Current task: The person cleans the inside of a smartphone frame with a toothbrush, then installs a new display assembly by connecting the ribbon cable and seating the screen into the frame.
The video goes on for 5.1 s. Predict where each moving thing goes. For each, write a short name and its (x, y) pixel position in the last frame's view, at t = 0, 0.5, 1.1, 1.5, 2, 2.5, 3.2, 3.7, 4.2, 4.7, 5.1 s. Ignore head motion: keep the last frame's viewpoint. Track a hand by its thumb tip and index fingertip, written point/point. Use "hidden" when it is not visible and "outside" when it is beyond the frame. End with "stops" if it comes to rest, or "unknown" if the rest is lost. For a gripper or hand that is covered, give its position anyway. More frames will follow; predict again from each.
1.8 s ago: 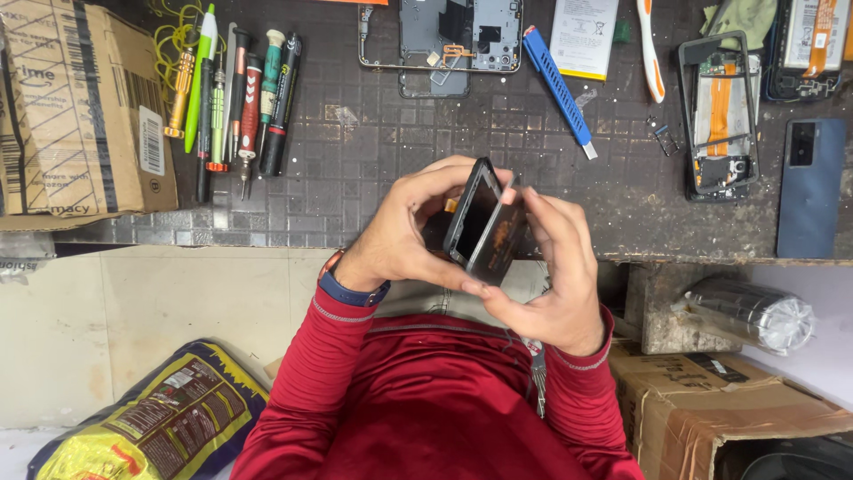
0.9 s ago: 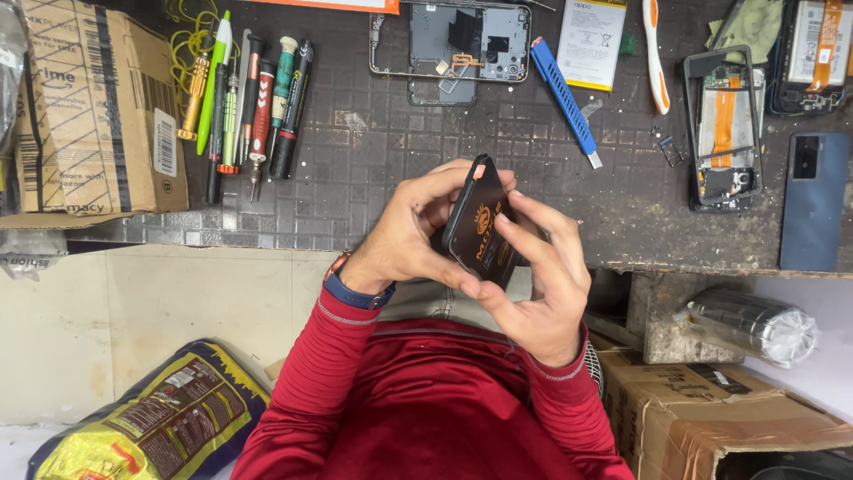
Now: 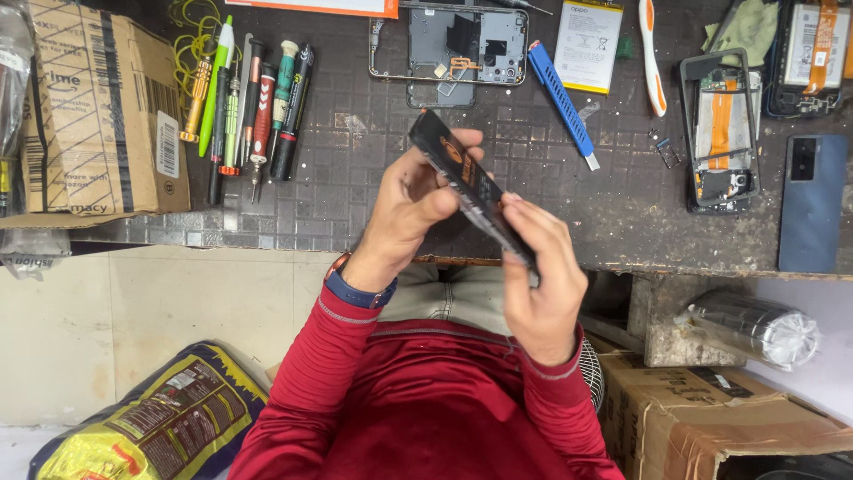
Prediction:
smartphone frame with exposed circuit board: (469, 197) (472, 204) (468, 214) (461, 208) (441, 208) (445, 216) (456, 214) (454, 214) (461, 214) stops
left hand: (447, 201)/(467, 138) (475, 232)/(507, 136) (446, 238)/(497, 145) (439, 227)/(493, 158) (454, 244)/(439, 142) (445, 266)/(459, 135) (450, 287)/(484, 145) (463, 285)/(476, 151) (469, 284)/(477, 149) (466, 284)/(480, 153) (469, 285)/(484, 157)
right hand: (510, 247)/(516, 216) (537, 265)/(514, 227) (503, 273)/(545, 242) (452, 274)/(463, 256) (461, 281)/(468, 267) (476, 281)/(491, 246) (462, 255)/(490, 234) (470, 252)/(482, 235) (474, 251)/(479, 231) stops

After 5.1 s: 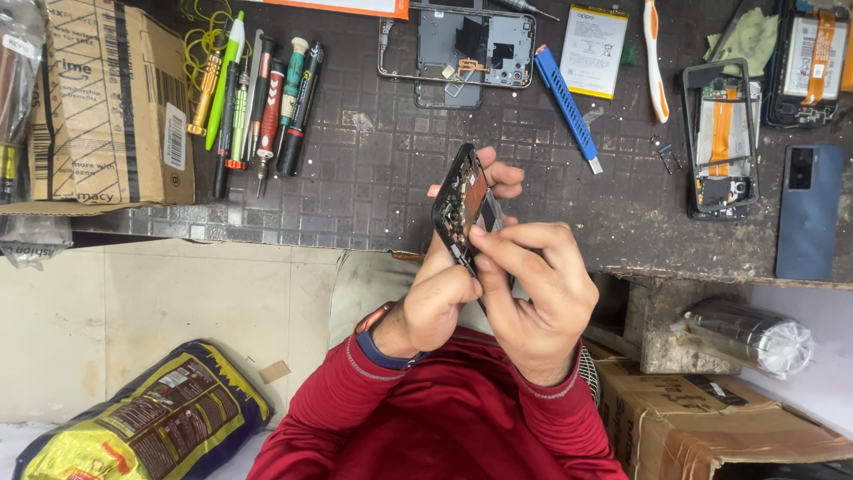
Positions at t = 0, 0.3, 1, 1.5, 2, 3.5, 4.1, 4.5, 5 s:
smartphone frame with exposed circuit board: (468, 213) (466, 211) (465, 217) (471, 234) (507, 242) (498, 273) (478, 243) (491, 244) (487, 241)
left hand: (472, 285)/(490, 157) (472, 280)/(492, 160) (463, 281)/(494, 164) (436, 245)/(505, 142) (488, 225)/(494, 196) (463, 218)/(500, 217) (456, 208)/(481, 174) (467, 276)/(518, 178) (472, 280)/(522, 196)
right hand: (479, 247)/(480, 228) (477, 249)/(481, 228) (472, 263)/(471, 230) (512, 271)/(515, 239) (548, 283)/(552, 262) (560, 352)/(564, 295) (534, 304)/(537, 285) (519, 286)/(532, 278) (526, 278)/(528, 272)

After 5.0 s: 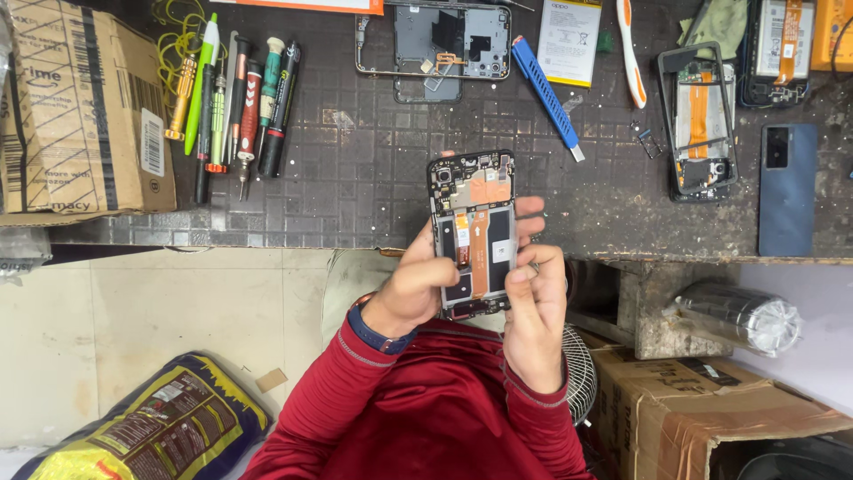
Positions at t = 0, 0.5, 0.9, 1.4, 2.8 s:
smartphone frame with exposed circuit board: (475, 233) (443, 229) (423, 216) (427, 210) (428, 206)
white phone battery with yellow edges: (568, 43) (568, 43) (568, 43) (571, 32) (434, 232)
left hand: (461, 274)/(506, 186) (407, 268)/(481, 178) (396, 263)/(459, 160) (403, 258)/(454, 154) (401, 256)/(448, 154)
right hand: (516, 269)/(517, 263) (493, 255)/(504, 263) (541, 213)/(540, 211) (551, 49)/(613, 33) (450, 246)/(470, 188)

